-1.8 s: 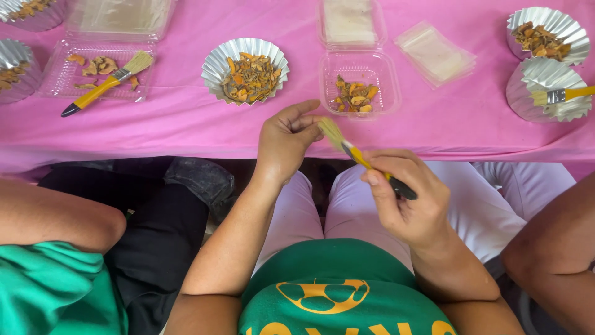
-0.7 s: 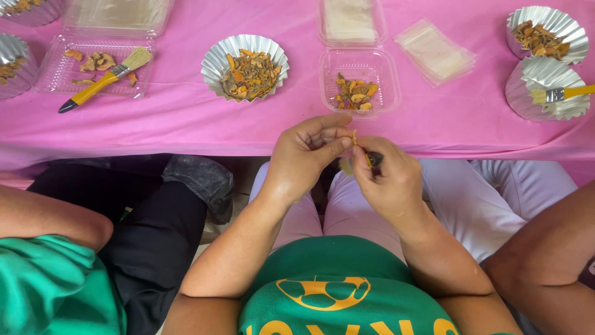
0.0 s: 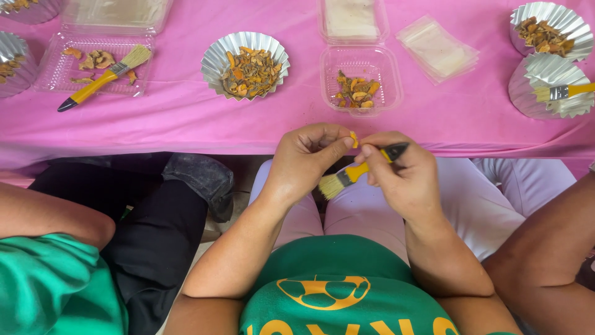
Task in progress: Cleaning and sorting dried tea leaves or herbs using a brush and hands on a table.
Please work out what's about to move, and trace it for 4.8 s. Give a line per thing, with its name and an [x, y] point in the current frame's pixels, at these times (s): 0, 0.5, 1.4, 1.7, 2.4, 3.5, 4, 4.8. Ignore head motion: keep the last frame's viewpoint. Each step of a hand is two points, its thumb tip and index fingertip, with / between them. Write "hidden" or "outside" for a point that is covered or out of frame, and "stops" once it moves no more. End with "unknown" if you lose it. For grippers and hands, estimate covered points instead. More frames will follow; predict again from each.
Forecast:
yellow-handled paintbrush: [361, 169] [420, 179] [423, 158] [414, 160] [410, 157] [439, 175] [437, 174] [380, 150]
small yellow-orange dried herb slice: [354, 140] [342, 134] [345, 129] [343, 132] [339, 136] hidden hidden hidden
left hand: [354, 142]/[353, 133] [339, 136]/[341, 131] [339, 132]/[341, 121] [337, 132]/[339, 122] [332, 134]/[333, 123] [229, 62]/[235, 59] [232, 74]/[229, 67] [313, 115]/[317, 101]
right hand: [370, 147]/[367, 143] [447, 164]/[432, 165] [441, 172]/[435, 157] [429, 177]/[434, 162] [430, 166]/[422, 152] [461, 162]/[447, 165] [461, 162]/[449, 164] [391, 177]/[394, 162]

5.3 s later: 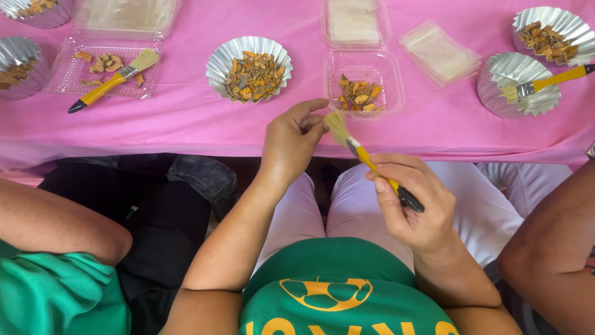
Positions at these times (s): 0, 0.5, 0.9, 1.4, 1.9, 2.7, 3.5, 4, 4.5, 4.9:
yellow-handled paintbrush: [370, 161] [387, 167] [390, 161] [376, 167] [386, 175] [380, 161] [409, 158] [364, 184] [369, 177] [426, 164]
small orange dried herb slice: [325, 125] [329, 120] [333, 123] [334, 125] [341, 124] [363, 151] [341, 129] [367, 150] [375, 144] [348, 133]
left hand: [326, 125]/[327, 102] [322, 125]/[321, 99] [329, 126]/[327, 98] [328, 128]/[324, 93] [335, 131]/[333, 106] [367, 158]/[367, 143] [335, 127]/[339, 121] [360, 147]/[365, 141] [367, 153]/[365, 134] [344, 138]/[347, 131]
right hand: [380, 177]/[381, 171] [395, 181]/[395, 172] [403, 181]/[402, 173] [385, 179]/[384, 177] [387, 168]/[386, 161] [371, 151]/[370, 149] [415, 168]/[417, 159] [378, 153]/[368, 155] [381, 150]/[379, 145] [454, 186]/[452, 166]

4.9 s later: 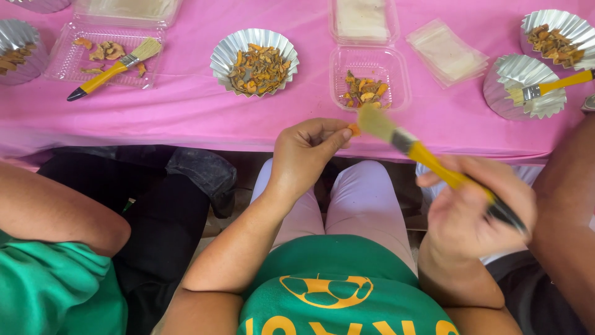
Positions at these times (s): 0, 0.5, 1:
yellow-handled paintbrush: [433, 163] [416, 166] [390, 169]
small orange dried herb slice: [354, 129] [347, 122] [339, 120]
left hand: [349, 134]/[352, 127] [341, 127]/[344, 121] [336, 125]/[342, 115]
right hand: [462, 186]/[460, 166] [432, 199]/[433, 176] [394, 188]/[406, 171]

